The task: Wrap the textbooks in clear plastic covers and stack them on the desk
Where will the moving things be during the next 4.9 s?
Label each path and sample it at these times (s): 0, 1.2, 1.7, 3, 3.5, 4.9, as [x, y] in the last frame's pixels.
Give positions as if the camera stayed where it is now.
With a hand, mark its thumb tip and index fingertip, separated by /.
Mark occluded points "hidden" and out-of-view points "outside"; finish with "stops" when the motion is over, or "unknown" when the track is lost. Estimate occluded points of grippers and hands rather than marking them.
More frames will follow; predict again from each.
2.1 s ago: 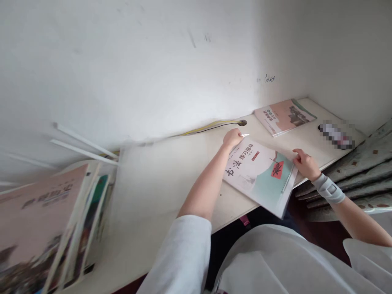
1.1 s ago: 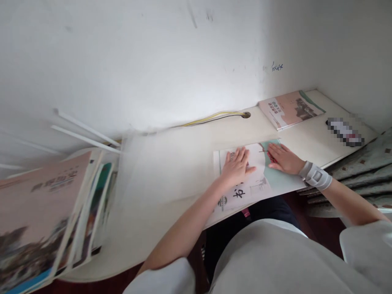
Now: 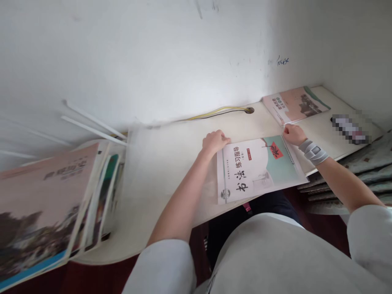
left hand: [228, 141]/[224, 139] [227, 144]/[228, 144] [257, 163]/[251, 149] [243, 183]/[234, 169] [220, 148]/[218, 151] [223, 149]/[219, 135]
right hand: [286, 133]/[284, 133] [280, 132]/[279, 131] [250, 161]/[249, 148] [273, 167]/[270, 153] [280, 133]/[283, 135] [259, 142]/[256, 134]

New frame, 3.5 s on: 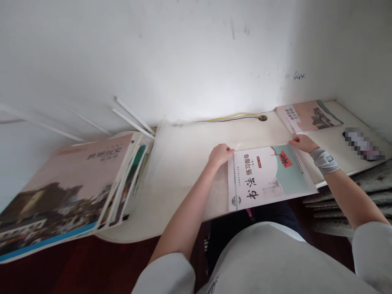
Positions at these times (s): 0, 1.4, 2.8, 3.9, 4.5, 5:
left hand: [233, 150]/[230, 153] [237, 150]/[234, 138] [235, 150]/[234, 147] [237, 151]/[230, 157] [257, 155]/[256, 146] [243, 155]/[245, 151]
right hand: [290, 142]/[293, 144] [270, 148]/[268, 140] [303, 128]/[302, 133] [294, 137]/[301, 142] [271, 156]/[268, 145] [296, 169]/[295, 169]

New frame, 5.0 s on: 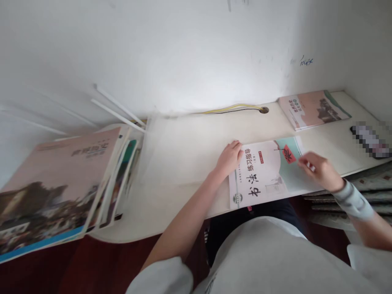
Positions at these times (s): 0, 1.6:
white and teal calligraphy book in clear cover: [269, 171] [315, 108]
left hand: [242, 151]/[245, 147] [236, 186]/[231, 170]
right hand: [300, 168]/[298, 168] [299, 124]/[304, 113]

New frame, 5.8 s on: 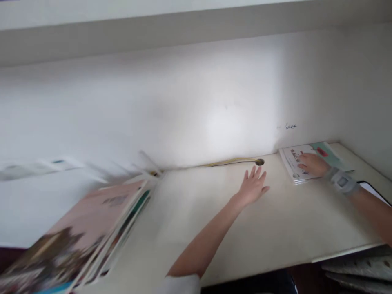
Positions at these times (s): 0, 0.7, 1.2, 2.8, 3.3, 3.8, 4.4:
white and teal calligraphy book in clear cover: [312, 160] [307, 166] stops
pink world history book with blue stripe: [80, 233] [80, 233] [80, 233] [85, 235] [65, 241] [222, 179] [217, 212]
clear plastic cover sheet: [196, 220] [196, 220] [189, 227] [250, 215] stops
left hand: [266, 187]/[263, 173] [213, 253]/[210, 230] [218, 272]/[229, 266] [105, 248]/[84, 242] [43, 275]/[52, 268] [147, 239]/[159, 228] [174, 244]/[182, 238]
right hand: [298, 167]/[297, 162] [243, 245]/[240, 227] [254, 286]/[252, 257] [270, 251]/[271, 224] [266, 247]/[267, 228] [265, 243]/[267, 228] [266, 243]/[266, 227]

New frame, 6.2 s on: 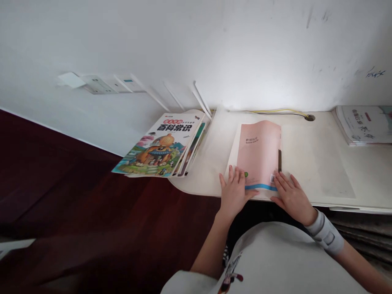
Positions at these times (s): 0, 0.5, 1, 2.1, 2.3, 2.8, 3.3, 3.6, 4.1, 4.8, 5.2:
pink world history book with blue stripe: [259, 159] [259, 151] [259, 153] [265, 157] [266, 157] [266, 157] [268, 157] [269, 157] [269, 158] [272, 159] [272, 159]
clear plastic cover sheet: [299, 160] [299, 160] [299, 160] [316, 153] [316, 155] [316, 155] [319, 156] [321, 157] [323, 156] [325, 158] [325, 159]
left hand: [255, 187]/[245, 172] [260, 175]/[239, 155] [280, 168]/[270, 150] [297, 182]/[308, 178] [300, 182]/[309, 178] [301, 183]/[309, 178] [309, 185]/[312, 180] [306, 184]/[312, 181] [314, 186]/[320, 179] [313, 191]/[320, 189] [313, 191]/[320, 187]
right hand: [273, 196]/[273, 179] [276, 193]/[274, 177] [313, 182]/[319, 171] [328, 181]/[321, 170] [330, 182]/[322, 171] [330, 179]/[324, 176] [331, 179]/[324, 174] [333, 180]/[326, 174] [324, 184]/[325, 177] [335, 183]/[336, 172] [328, 183]/[330, 174]

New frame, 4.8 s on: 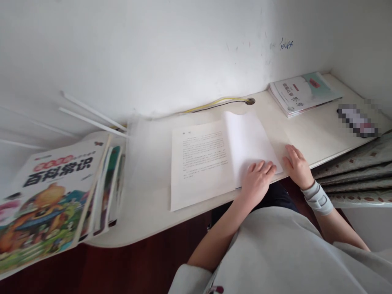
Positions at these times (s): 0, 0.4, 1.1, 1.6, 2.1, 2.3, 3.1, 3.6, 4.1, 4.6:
pink world history book with blue stripe: [222, 159] [221, 159] [224, 159] [224, 159] [228, 157] [229, 158] [233, 158] [233, 154] [204, 167] [208, 167]
clear plastic cover sheet: [269, 139] [271, 139] [271, 137] [272, 136] [273, 136] [273, 136] [275, 137] [272, 135] [203, 168] [206, 168]
left hand: [269, 174]/[275, 168] [269, 173]/[275, 167] [271, 174]/[277, 167] [249, 177]/[261, 168] [258, 174]/[269, 164] [260, 173]/[271, 165] [268, 171]/[276, 161] [263, 169]/[266, 152] [181, 211]/[155, 208] [177, 187]/[182, 188]
right hand: [285, 158]/[283, 147] [280, 160]/[280, 151] [282, 156]/[279, 149] [281, 156]/[281, 147] [283, 157]/[282, 149] [283, 157]/[281, 148] [284, 158]/[285, 145] [314, 150]/[310, 138] [225, 185]/[219, 167] [226, 184]/[221, 169]

